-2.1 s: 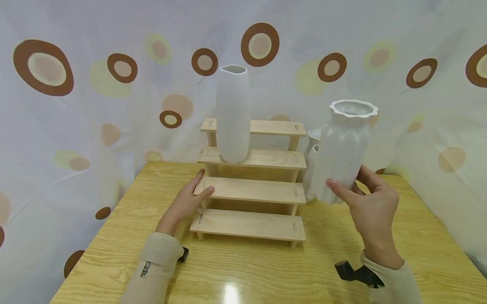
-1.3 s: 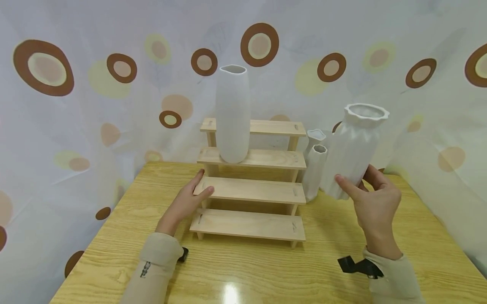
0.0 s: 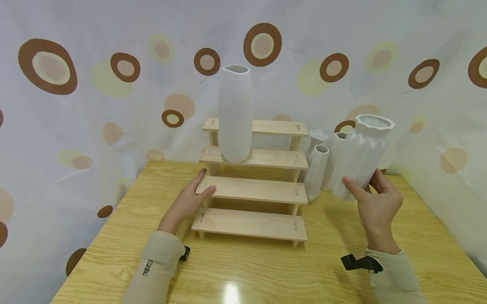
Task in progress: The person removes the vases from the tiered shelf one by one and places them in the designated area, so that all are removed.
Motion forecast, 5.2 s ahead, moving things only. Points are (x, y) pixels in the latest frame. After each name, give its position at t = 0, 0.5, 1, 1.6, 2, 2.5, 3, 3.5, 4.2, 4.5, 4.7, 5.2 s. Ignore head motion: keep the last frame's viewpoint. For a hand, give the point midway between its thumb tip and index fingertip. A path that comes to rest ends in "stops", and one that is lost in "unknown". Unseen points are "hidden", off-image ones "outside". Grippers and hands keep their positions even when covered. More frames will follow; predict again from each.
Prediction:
white ribbed vase with scalloped rim: (360, 159) (357, 162) (356, 166) (353, 170) (348, 174) (345, 176) (342, 181) stops
right hand: (356, 171) (353, 175) (353, 176) (350, 179) (346, 182) (344, 185) (342, 187) (340, 190) (340, 189) (340, 188) (342, 186) (347, 182)

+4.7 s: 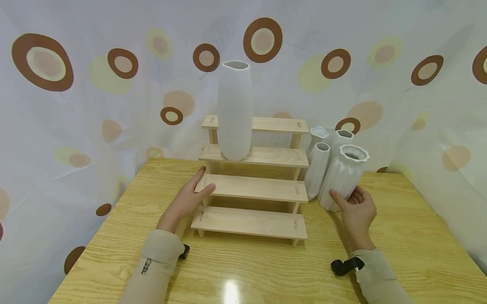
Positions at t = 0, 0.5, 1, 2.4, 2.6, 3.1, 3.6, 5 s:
right hand: (343, 185) (348, 181) (351, 178) (355, 171) (354, 170) (348, 170) (338, 169) (306, 158)

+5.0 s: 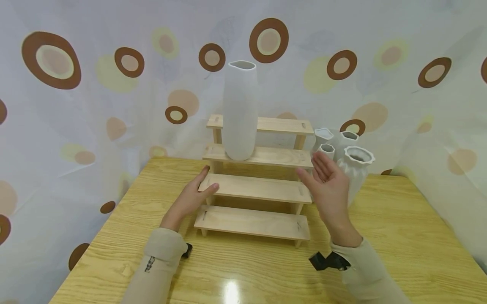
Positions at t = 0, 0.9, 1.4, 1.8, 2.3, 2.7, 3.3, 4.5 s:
right hand: (311, 159) (297, 151) (290, 147) (285, 143) (279, 139) (273, 136) (264, 133) (247, 129)

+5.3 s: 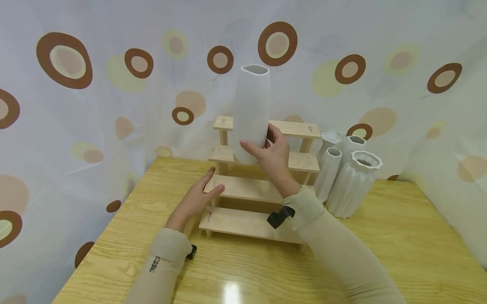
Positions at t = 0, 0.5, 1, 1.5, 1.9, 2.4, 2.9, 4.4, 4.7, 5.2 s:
tall smooth white vase: (251, 116) (254, 118) (258, 120) (266, 123) (274, 127) (279, 131) (288, 135) (324, 152) (333, 156) (348, 163)
right hand: (256, 132) (259, 135) (262, 138) (270, 141) (275, 146) (279, 151) (288, 155) (320, 172) (328, 175) (340, 182)

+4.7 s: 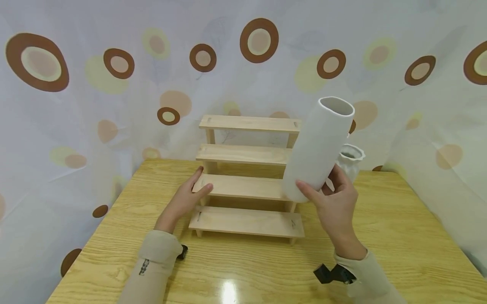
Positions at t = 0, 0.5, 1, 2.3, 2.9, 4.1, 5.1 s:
tall smooth white vase: (317, 150) (331, 156) (339, 166) (340, 182) (335, 187) (330, 193) (329, 194)
right hand: (312, 170) (324, 176) (331, 183) (334, 198) (332, 201) (329, 206) (328, 206)

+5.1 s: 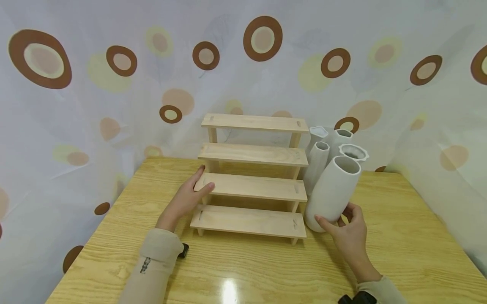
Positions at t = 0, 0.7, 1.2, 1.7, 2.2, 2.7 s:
right hand: (331, 207) (330, 204) (337, 198) (351, 193) (356, 194) (341, 198)

